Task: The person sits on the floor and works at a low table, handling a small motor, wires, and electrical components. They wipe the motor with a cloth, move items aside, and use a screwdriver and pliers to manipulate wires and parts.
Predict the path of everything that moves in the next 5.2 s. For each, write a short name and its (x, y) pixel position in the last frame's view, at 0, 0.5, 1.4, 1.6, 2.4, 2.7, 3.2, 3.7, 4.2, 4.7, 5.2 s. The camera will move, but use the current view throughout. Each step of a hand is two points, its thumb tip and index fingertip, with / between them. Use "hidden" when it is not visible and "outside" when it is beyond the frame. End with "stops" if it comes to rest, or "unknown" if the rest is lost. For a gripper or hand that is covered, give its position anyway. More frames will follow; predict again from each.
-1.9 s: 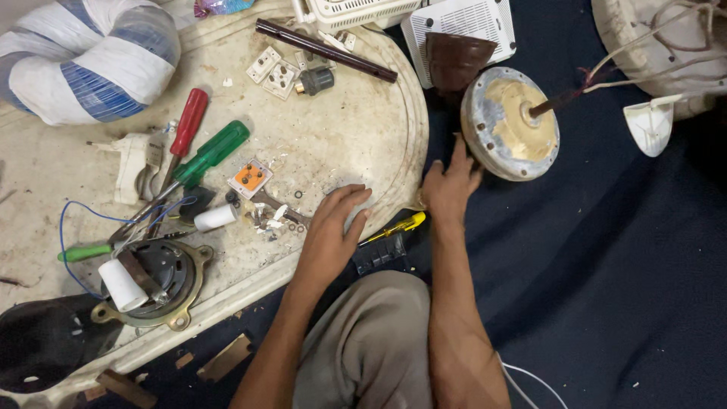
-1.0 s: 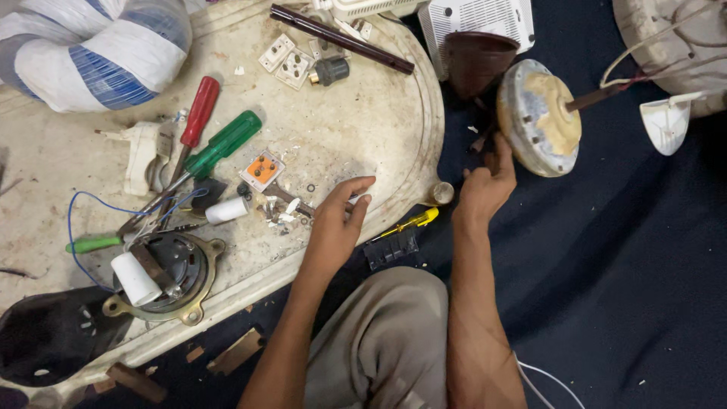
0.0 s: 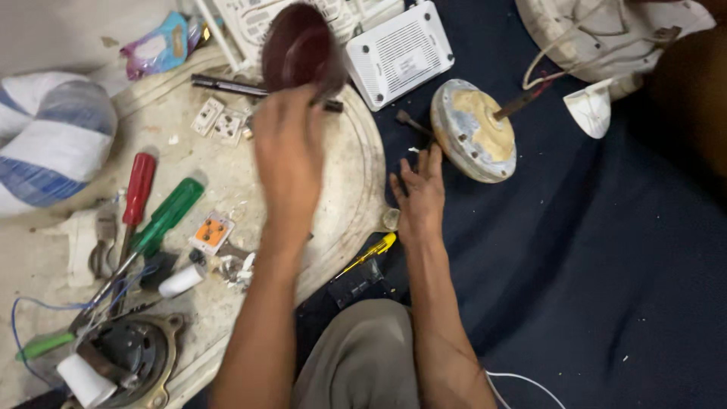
maroon fan canopy cup: (302, 51) (287, 133) (254, 190) (220, 196) (29, 144) stops
orange and white switch module: (211, 233) (211, 233) (211, 233) (211, 233) (211, 233) (211, 233) (215, 237) (271, 159) stops
open-ended steel wrench: (235, 251) (235, 251) (235, 251) (235, 251) (235, 251) (235, 251) (235, 251) (235, 251) (230, 271) (245, 271) (233, 276)
left hand: (315, 115)/(309, 97) (296, 182)/(298, 167) (248, 291)/(238, 262) (253, 275)/(248, 247) (231, 273)/(223, 248) (212, 285)/(192, 262) (213, 282)/(202, 264) (252, 295)/(247, 276) (217, 309)/(209, 284) (228, 296)/(206, 280) (233, 297)/(215, 290)
right hand: (407, 174)/(437, 149) (328, 200)/(330, 165) (297, 196)/(305, 179) (276, 197)/(273, 198) (264, 247)/(256, 221) (242, 250)/(230, 211) (219, 256)/(210, 228) (230, 218)/(222, 194) (257, 292)/(237, 258) (271, 266)/(263, 253) (266, 278)/(258, 259)

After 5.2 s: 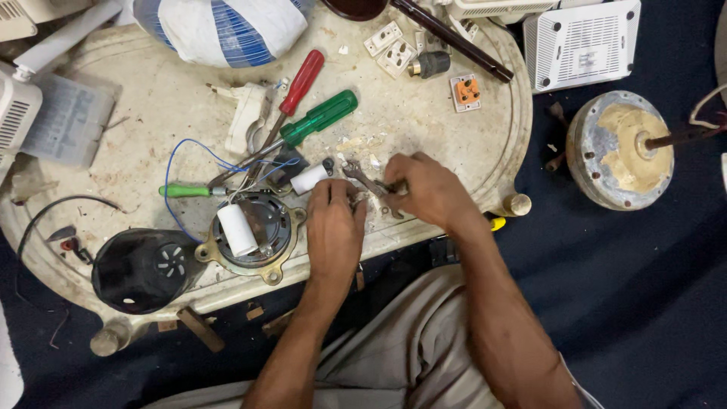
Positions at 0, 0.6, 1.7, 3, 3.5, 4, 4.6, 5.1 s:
open-ended steel wrench: (370, 185) (374, 169) (446, 116) stops
bunch of small screws and nuts: hidden hidden (389, 193) (418, 177) (429, 173) hidden hidden (438, 164)
left hand: (363, 204)/(351, 190) (356, 200)/(344, 181) (369, 192)/(360, 179) (375, 197)/(372, 188) (377, 176)/(373, 164) (390, 195)/(385, 188) (369, 189)/(366, 184) (388, 211)/(385, 203)
right hand: (393, 201)/(393, 180) (386, 188)/(387, 169) (388, 167)/(383, 166) (424, 152)/(412, 161) (422, 145)/(416, 160) (409, 172)/(409, 171) (397, 189)/(401, 182) (428, 141)/(426, 141)

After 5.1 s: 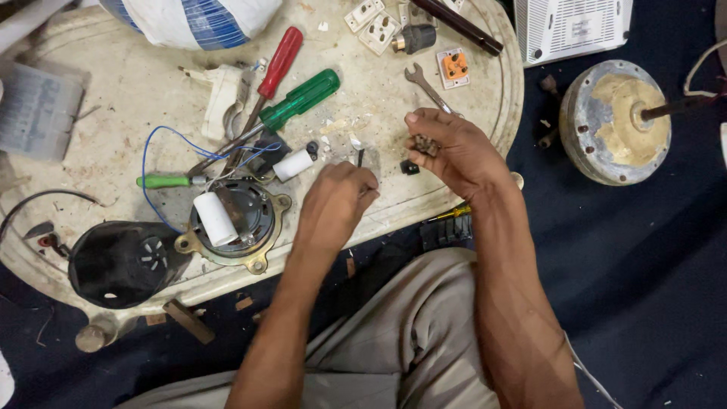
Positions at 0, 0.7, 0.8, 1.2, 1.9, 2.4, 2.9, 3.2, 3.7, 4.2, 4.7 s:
small black motor with brass flange: (234, 218) (234, 218) (234, 218) (234, 218) (234, 218) (216, 217) (261, 180) (310, 143) (307, 150) (290, 183) (302, 179)
bunch of small screws and nuts: (424, 144) (398, 156) (399, 155) hidden hidden (397, 150) stops
left hand: (374, 196)/(370, 187) (381, 163)/(381, 151) (377, 169)/(381, 152) (369, 181)/(362, 162) (328, 212)/(337, 196) (217, 272)/(216, 257) (233, 257)/(223, 235) (209, 238)/(200, 220) (213, 244)/(199, 210) (220, 231)/(209, 217) (224, 215)/(230, 201)
right hand: (412, 120)/(411, 120) (389, 132)/(374, 131) (391, 130)/(376, 130) (411, 131)/(406, 125) (387, 135)/(387, 118) (194, 290)/(169, 193) (231, 238)/(227, 142) (284, 178)/(304, 105) (284, 186)/(301, 106) (262, 243)/(257, 145) (275, 222)/(294, 135)

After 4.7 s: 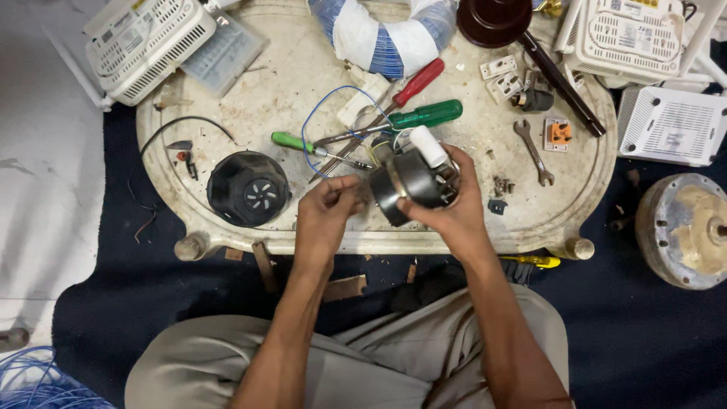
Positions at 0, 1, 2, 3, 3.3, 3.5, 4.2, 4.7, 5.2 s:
small black motor with brass flange: (410, 185) (467, 164) (446, 177) (434, 181) (434, 178) (434, 177) (454, 173) (434, 179) (406, 185)
left hand: (350, 190)/(355, 182) (337, 175)/(335, 171) (387, 190)/(389, 181) (371, 168)/(346, 165) (367, 167)/(340, 169) (365, 166)/(338, 166) (373, 175)/(375, 180) (369, 171)/(383, 186) (361, 182)/(371, 199)
right hand: (401, 205)/(438, 144) (505, 155)/(484, 136) (490, 165)/(459, 149) (473, 176)/(448, 155) (477, 173)/(446, 158) (473, 174)/(450, 151) (429, 202)/(506, 137) (417, 212)/(469, 144) (401, 223)/(402, 171)

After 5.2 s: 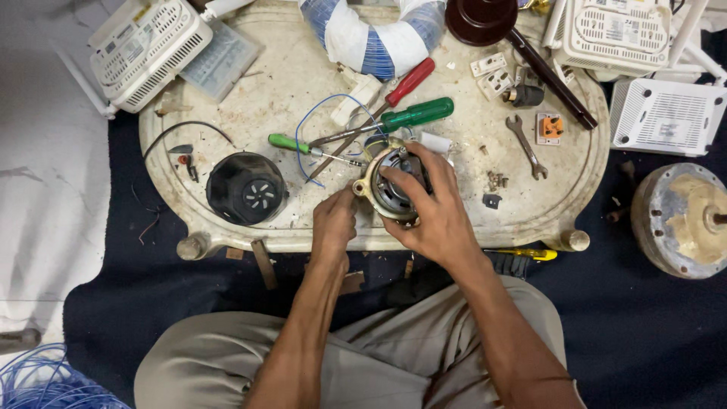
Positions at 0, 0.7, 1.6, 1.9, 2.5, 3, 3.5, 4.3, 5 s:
small black motor with brass flange: (395, 184) (390, 192) (390, 193) (389, 191) (390, 193) (392, 193) (389, 189) (390, 192) (388, 199)
left hand: (351, 183)/(362, 200) (343, 192)/(355, 208) (356, 181)/(353, 175) (366, 190)/(368, 187) (362, 191)/(357, 195) (371, 187)/(371, 204) (347, 176)/(365, 196) (354, 189)/(362, 196) (354, 191)/(364, 200)
right hand: (389, 221)/(387, 169) (376, 202)/(379, 184) (374, 199)/(382, 186) (371, 203)/(381, 189) (370, 203)/(378, 188) (377, 196)/(384, 186) (376, 190)/(384, 182) (372, 200)/(380, 185) (372, 206)/(379, 193)

